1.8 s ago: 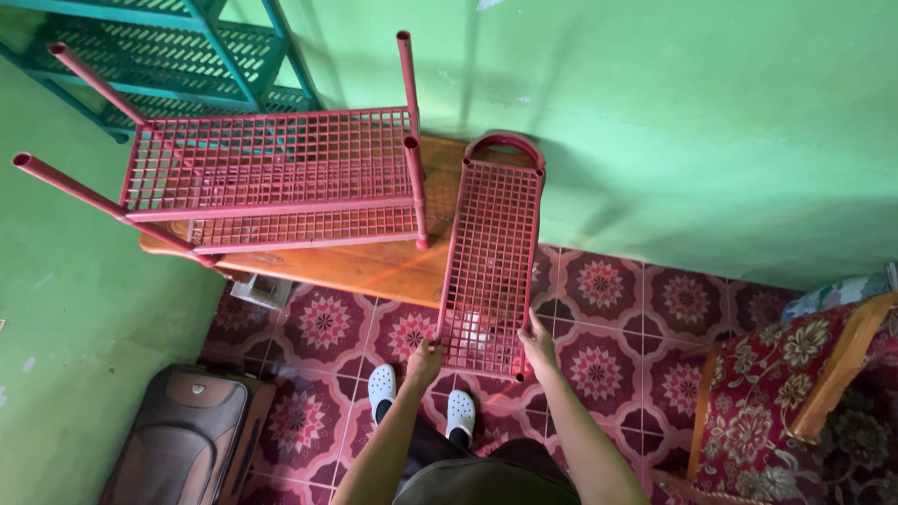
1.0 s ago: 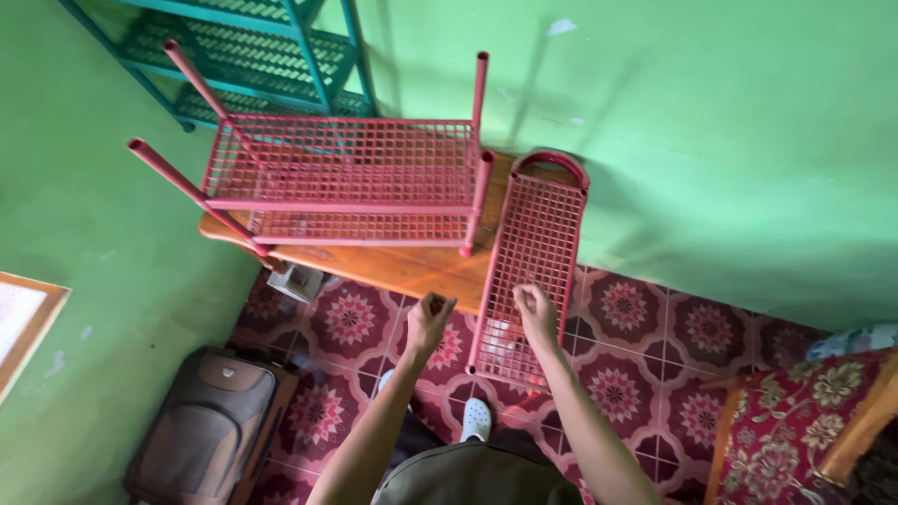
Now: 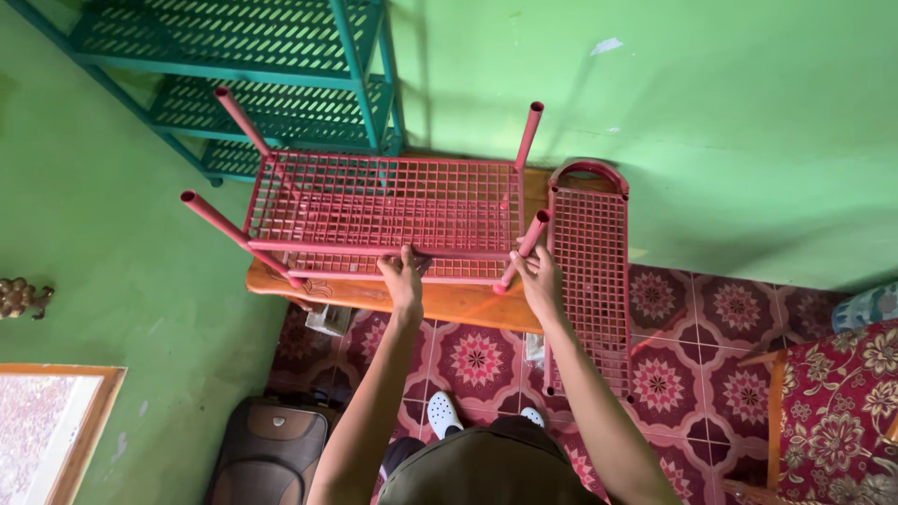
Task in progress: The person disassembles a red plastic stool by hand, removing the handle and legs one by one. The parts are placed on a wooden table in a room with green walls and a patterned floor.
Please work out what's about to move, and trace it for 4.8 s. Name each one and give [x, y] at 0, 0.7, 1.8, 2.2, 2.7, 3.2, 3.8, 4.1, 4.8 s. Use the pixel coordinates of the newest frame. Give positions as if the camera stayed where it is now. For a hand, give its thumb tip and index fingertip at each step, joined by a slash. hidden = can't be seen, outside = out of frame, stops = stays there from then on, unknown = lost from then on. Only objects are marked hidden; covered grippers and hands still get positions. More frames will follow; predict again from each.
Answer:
red plastic mesh rack: [387, 215] [365, 203] stops
red plastic leg tube: [533, 236] [500, 240] [502, 245] [501, 243] [503, 245] [502, 193] [533, 258] [564, 223] [524, 215]
left hand: [405, 248]/[398, 250] [509, 240]/[502, 231] [529, 248]/[507, 257] [522, 243]/[508, 256] [527, 248]/[510, 258] [526, 204]/[508, 217] [534, 243]/[546, 257] [519, 243]/[529, 226] [517, 196]/[522, 190]
right hand: [514, 255]/[521, 241] [494, 267]/[496, 244] [491, 275]/[496, 266] [492, 272]/[497, 259] [491, 274]/[494, 266] [489, 272]/[492, 252] [568, 227]/[555, 232] [618, 211]/[603, 211] [532, 228]/[543, 215]

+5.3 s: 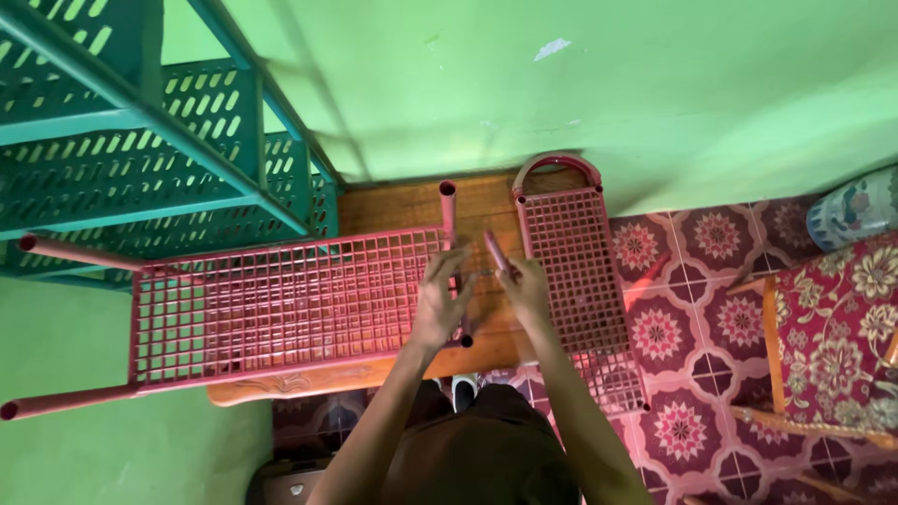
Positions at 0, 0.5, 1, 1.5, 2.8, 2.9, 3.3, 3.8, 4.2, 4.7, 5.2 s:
red plastic leg tube: [501, 262] [506, 268] [510, 286] [510, 286] [510, 286] [510, 286] [510, 286] [510, 286] [510, 286] [510, 286] [510, 276]
red plastic leg tube: [448, 209] [448, 209] [448, 209] [448, 208] [485, 213] [483, 225] [507, 259] [526, 289] [530, 305] [522, 280] [515, 278]
left hand: [472, 278]/[468, 253] [463, 276]/[461, 248] [464, 272]/[456, 244] [453, 238]/[440, 212] [441, 235]/[435, 221] [439, 232]/[431, 216] [497, 238]/[487, 214] [533, 316]/[521, 293] [516, 329]/[511, 315] [512, 309]/[498, 296] [531, 312]/[506, 284]
right hand: [496, 272]/[506, 261] [503, 280]/[512, 268] [479, 212]/[478, 190] [444, 216]/[444, 201] [516, 214]/[534, 175] [518, 235]/[525, 209] [525, 304]/[526, 280] [534, 336]/[534, 317] [532, 343]/[539, 330] [529, 309]/[536, 303] [528, 302]/[522, 293]

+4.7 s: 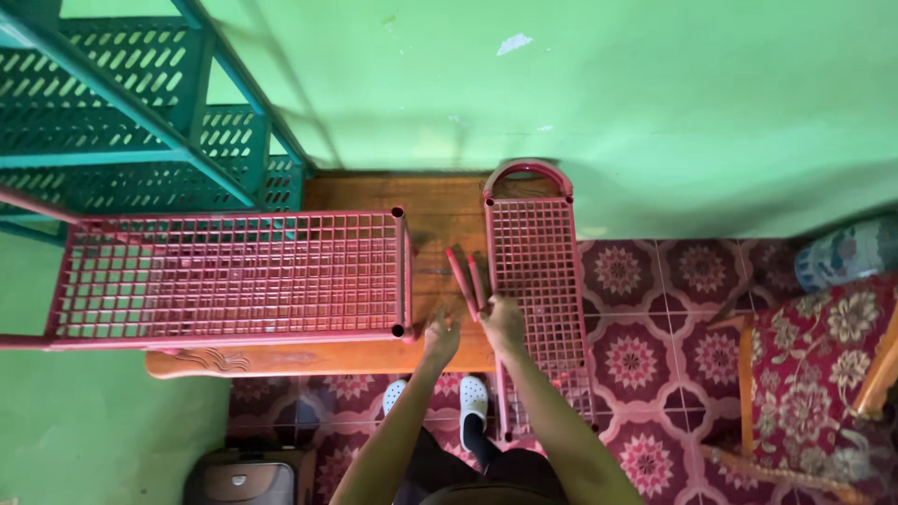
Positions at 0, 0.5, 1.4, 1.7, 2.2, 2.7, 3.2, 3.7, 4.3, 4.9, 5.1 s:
red plastic leg tube: [22, 342] [22, 342] [22, 342] [22, 342] [22, 342] [22, 342] [22, 342] [22, 342] [0, 318] outside outside
left hand: [460, 312]/[448, 297] [480, 318]/[459, 287] [492, 322]/[479, 304] [488, 334]/[478, 307] [459, 329]/[457, 338] [356, 344]/[359, 364] [141, 378]/[164, 394] [77, 414]/[90, 424] outside outside outside
right hand: [478, 314]/[486, 309] [478, 307]/[473, 297] [495, 304]/[503, 286] [483, 308]/[495, 285] [487, 314]/[492, 316] [393, 318]/[403, 322] [234, 368]/[231, 361] [145, 373]/[140, 367] outside outside outside

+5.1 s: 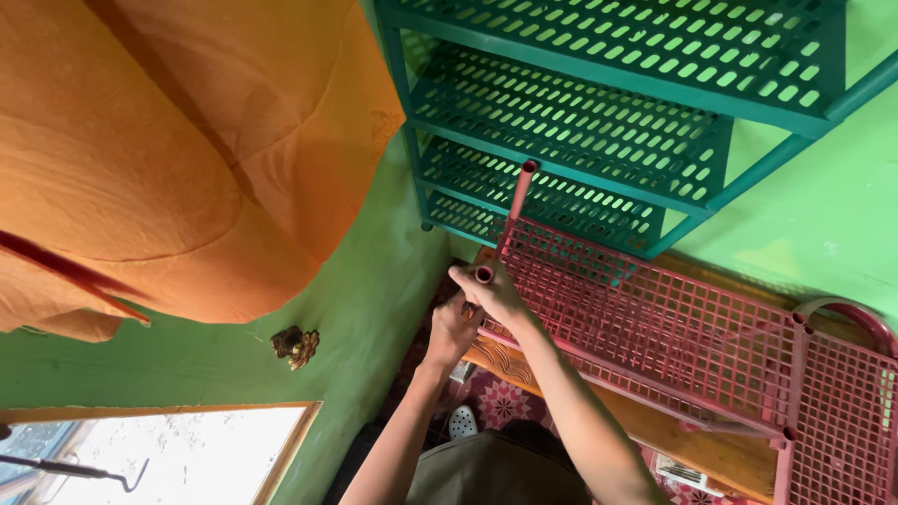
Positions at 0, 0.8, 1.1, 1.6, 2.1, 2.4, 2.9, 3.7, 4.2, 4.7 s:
red plastic leg tube: [481, 281] [508, 285] [528, 296] [611, 349] [753, 471] [836, 500] outside [818, 465] [825, 450] [842, 456]
left hand: [483, 309]/[476, 296] [486, 290]/[483, 282] [505, 289]/[503, 289] [595, 318]/[604, 311] [760, 438]/[767, 428] outside outside [797, 490]/[784, 469] [792, 473]/[794, 463] [803, 475]/[797, 459]
right hand: [453, 268]/[475, 291] [557, 259]/[550, 267] [571, 311]/[562, 302] [638, 400]/[622, 378] [739, 504]/[719, 486] outside outside [795, 482]/[797, 458] [802, 483]/[786, 465] [801, 479]/[792, 464]

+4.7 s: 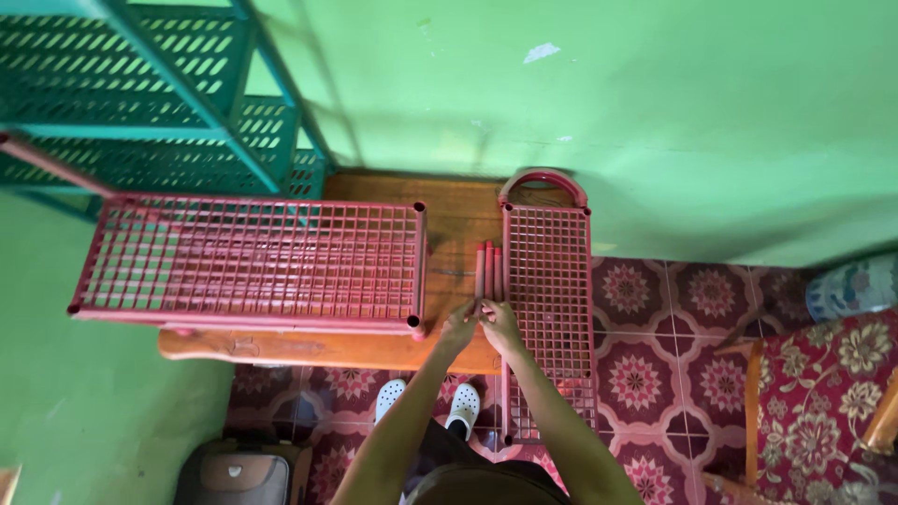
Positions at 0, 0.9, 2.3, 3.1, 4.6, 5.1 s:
red plastic mesh rack: [258, 264] [258, 264] [258, 264] [304, 237] [282, 246] [282, 246]
red plastic leg tube: [55, 167] [55, 167] [55, 167] [90, 153] [100, 148] [109, 218]
left hand: [481, 307]/[481, 295] [303, 339]/[316, 331] [65, 253]/[64, 253] [103, 196]/[96, 182] [116, 184]/[108, 172] [47, 210]/[73, 210]
right hand: [475, 311]/[467, 302] [435, 315]/[426, 325] [192, 230]/[213, 240] [33, 141]/[42, 114] [63, 98]/[84, 122] [170, 223]/[180, 217]

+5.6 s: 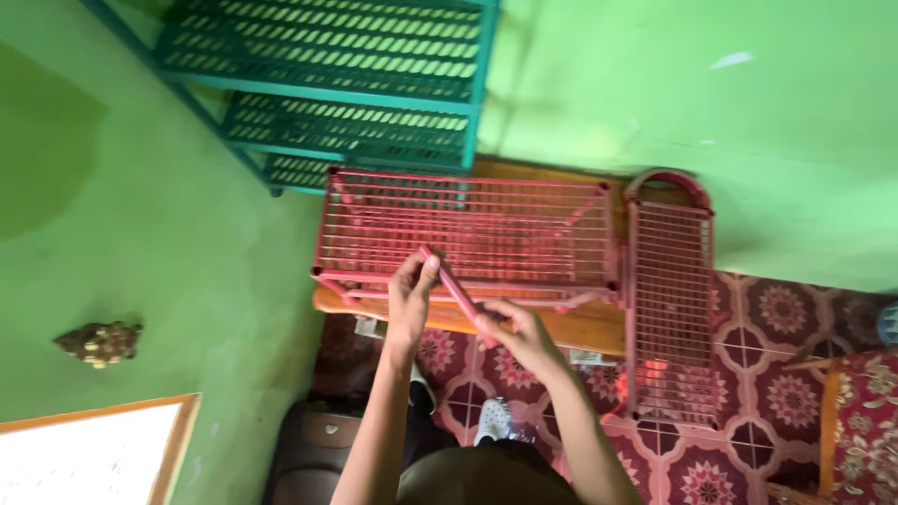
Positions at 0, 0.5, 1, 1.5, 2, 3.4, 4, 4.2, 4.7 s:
red plastic mesh rack: [470, 236] [470, 236] [470, 236] [470, 236] [470, 236] [470, 236] [470, 236] [455, 245] [440, 248]
red plastic leg tube: [455, 292] [539, 320] [628, 326] [638, 282] [630, 276] [622, 275] stops
left hand: [435, 256]/[446, 254] [543, 330]/[544, 317] [592, 377]/[593, 357] [622, 331]/[619, 315] [627, 313]/[622, 295] [610, 316]/[601, 330] [580, 302]/[583, 298] [586, 303]/[589, 294] [573, 303]/[578, 291]
right hand: [481, 319]/[475, 309] [545, 373]/[543, 355] [607, 362]/[604, 353] [625, 317]/[631, 305] [620, 300]/[624, 295] [632, 306]/[632, 316] [597, 288]/[594, 282] [593, 288]/[590, 295] [593, 284]/[594, 300]

